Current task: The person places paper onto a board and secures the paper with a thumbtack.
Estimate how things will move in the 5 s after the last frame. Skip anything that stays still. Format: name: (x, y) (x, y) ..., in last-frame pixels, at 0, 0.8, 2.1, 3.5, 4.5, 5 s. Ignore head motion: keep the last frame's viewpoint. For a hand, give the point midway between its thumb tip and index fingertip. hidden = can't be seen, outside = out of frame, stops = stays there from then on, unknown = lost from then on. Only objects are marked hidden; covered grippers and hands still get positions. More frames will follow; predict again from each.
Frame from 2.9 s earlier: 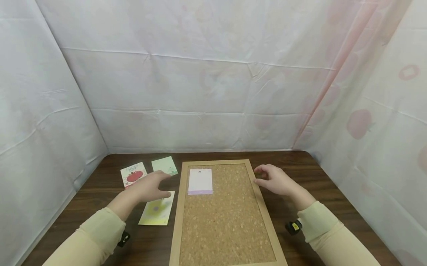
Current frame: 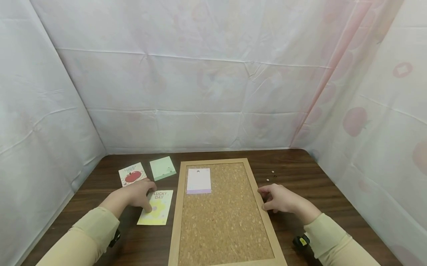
yellow Lucky Day flower paper: (155, 208) (155, 207) (154, 207) (157, 191) (173, 186) (186, 193)
left hand: (151, 203) (151, 204) (148, 195) (146, 181) (160, 176) (176, 181)

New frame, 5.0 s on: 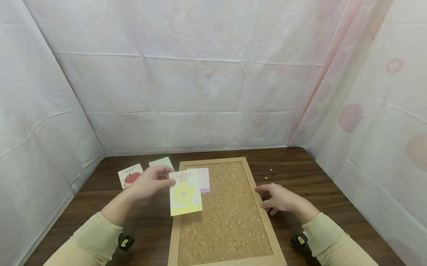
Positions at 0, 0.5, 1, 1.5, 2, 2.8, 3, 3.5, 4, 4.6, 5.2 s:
yellow Lucky Day flower paper: (185, 192) (194, 198) (198, 205) (197, 209) (197, 211) (199, 215) stops
left hand: (174, 181) (184, 185) (189, 191) (189, 196) (189, 197) (190, 202) (190, 203) (189, 204) (189, 204) (188, 198) (190, 211)

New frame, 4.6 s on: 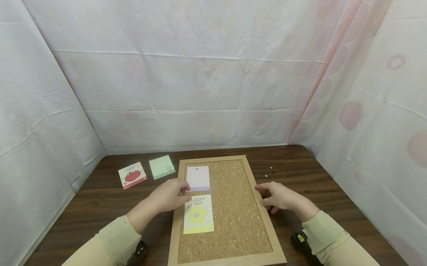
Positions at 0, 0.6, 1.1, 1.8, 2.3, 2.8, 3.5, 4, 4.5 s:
left hand: (188, 196) (190, 209) (188, 215) (188, 218) stops
right hand: (257, 197) (257, 197) (257, 197) (257, 197) (262, 179) (271, 162) (277, 161) (275, 167) (273, 171)

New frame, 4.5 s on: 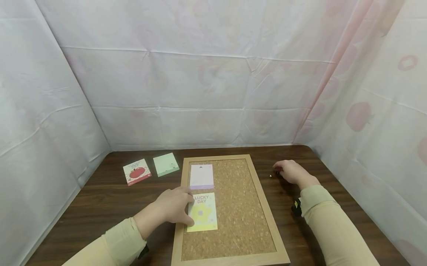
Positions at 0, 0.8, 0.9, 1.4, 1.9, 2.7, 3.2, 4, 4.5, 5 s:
dark thumbtack: (278, 172) (277, 172) (277, 172) (278, 173) (279, 174) (279, 176) (278, 175) (270, 163) (265, 159) (255, 157)
right hand: (277, 171) (280, 175) (280, 175) (281, 177) (281, 178) (282, 178) (280, 176) (271, 165) (266, 158) (255, 157)

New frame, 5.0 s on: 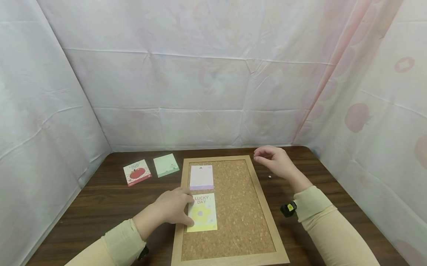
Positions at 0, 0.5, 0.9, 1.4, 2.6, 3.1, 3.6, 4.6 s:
dark thumbtack: (254, 157) (241, 158) (230, 161) (220, 166) (201, 189) (201, 195) stops
right hand: (255, 158) (241, 160) (229, 162) (219, 167) (202, 193) (203, 199) stops

